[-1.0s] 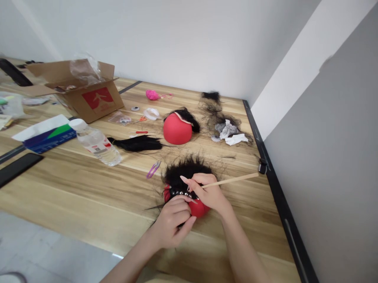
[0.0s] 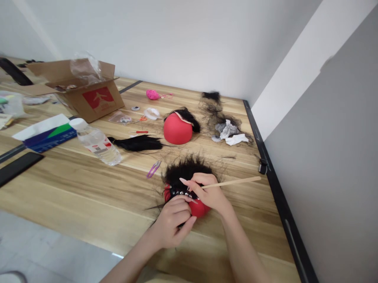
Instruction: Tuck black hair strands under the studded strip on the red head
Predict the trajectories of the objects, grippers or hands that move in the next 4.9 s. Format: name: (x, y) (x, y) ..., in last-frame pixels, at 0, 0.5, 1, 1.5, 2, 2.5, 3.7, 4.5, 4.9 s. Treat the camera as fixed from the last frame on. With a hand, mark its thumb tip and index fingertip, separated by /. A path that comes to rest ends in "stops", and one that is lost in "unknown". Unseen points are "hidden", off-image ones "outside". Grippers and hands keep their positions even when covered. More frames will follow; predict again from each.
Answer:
long thin wooden stick: (226, 184) (226, 184) (224, 180) (222, 179) (218, 174) (219, 171) (217, 169) (219, 171) (219, 172)
left hand: (193, 217)/(189, 230) (193, 217)/(189, 230) (193, 217)/(190, 230) (193, 217)/(189, 229) (191, 213)/(190, 228) (186, 201)/(185, 207) (192, 194)/(188, 199) stops
right hand: (186, 182)/(191, 194) (187, 183)/(190, 194) (187, 182)/(191, 195) (186, 182)/(190, 196) (186, 183)/(186, 192) (198, 170)/(190, 191) (200, 166)/(194, 188) (214, 164)/(198, 187) (212, 164)/(198, 186)

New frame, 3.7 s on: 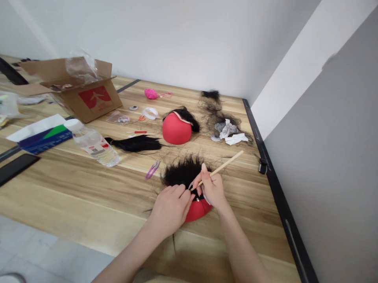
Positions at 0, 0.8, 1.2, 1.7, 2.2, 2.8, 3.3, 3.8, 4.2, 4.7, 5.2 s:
left hand: (191, 196)/(188, 201) (190, 196)/(187, 202) (189, 195)/(186, 202) (189, 195)/(186, 202) (189, 199)/(185, 206) (192, 212)/(185, 224) (192, 213)/(182, 229) (195, 209)/(185, 225) (195, 209)/(185, 225) (194, 210)/(184, 226) (189, 208)/(183, 223)
right hand: (200, 168)/(193, 190) (214, 166)/(198, 189) (212, 166)/(198, 189) (214, 164)/(198, 188) (213, 165)/(198, 188) (212, 164)/(198, 187) (203, 165)/(198, 186) (198, 168)/(196, 182) (195, 173)/(195, 184) (197, 181)/(195, 183) (202, 178)/(199, 183)

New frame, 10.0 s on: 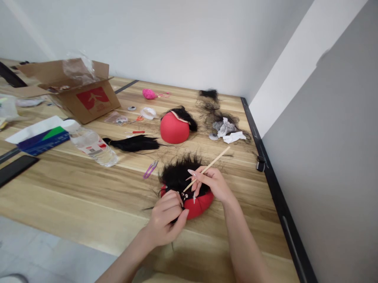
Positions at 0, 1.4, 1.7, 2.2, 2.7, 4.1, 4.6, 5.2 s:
long thin wooden stick: (206, 169) (206, 168) (208, 167) (208, 164) (211, 161) (211, 187) (192, 203) (194, 201)
left hand: (185, 210)/(179, 225) (185, 210)/(179, 225) (186, 209)/(180, 225) (184, 205)/(183, 218) (186, 208)/(183, 221) (170, 195)/(171, 208) (168, 194)/(176, 198) (170, 194)/(176, 197)
right hand: (193, 174)/(193, 180) (190, 174)/(196, 182) (192, 172)/(201, 182) (196, 166)/(198, 174) (199, 161)/(199, 168) (194, 175)/(185, 168) (181, 196)/(163, 189) (178, 193)/(170, 193)

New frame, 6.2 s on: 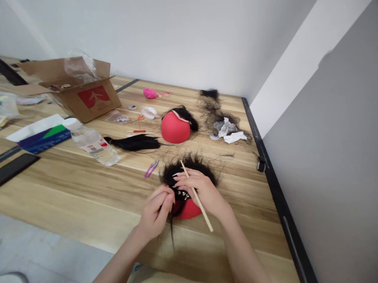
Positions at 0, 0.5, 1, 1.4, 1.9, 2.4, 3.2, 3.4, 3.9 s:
long thin wooden stick: (197, 195) (197, 195) (197, 195) (196, 193) (198, 190) (198, 189) (212, 183) (224, 190) (215, 189)
left hand: (170, 196)/(171, 211) (174, 196)/(175, 210) (166, 188)/(166, 196) (157, 186)/(160, 195) (178, 215)/(182, 223) (188, 213)/(189, 223) stops
right hand: (182, 187)/(174, 190) (182, 186)/(174, 189) (182, 184)/(173, 187) (179, 184)/(173, 185) (184, 179)/(176, 182) (183, 180)/(177, 181) (203, 169)/(186, 170) (197, 171)/(193, 186) (187, 176)/(184, 190)

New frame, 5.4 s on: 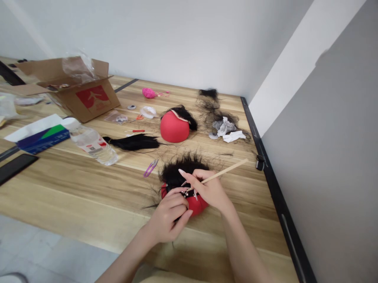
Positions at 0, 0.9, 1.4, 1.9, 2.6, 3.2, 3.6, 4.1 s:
long thin wooden stick: (216, 175) (215, 174) (216, 173) (224, 170) (249, 169) (292, 186) (300, 187) (231, 181)
right hand: (184, 176)/(196, 189) (184, 175)/(194, 188) (186, 172)/(196, 188) (196, 166)/(203, 181) (226, 156)/(225, 162) (250, 153)/(241, 161) (256, 157)/(248, 166) (183, 181)/(188, 188)

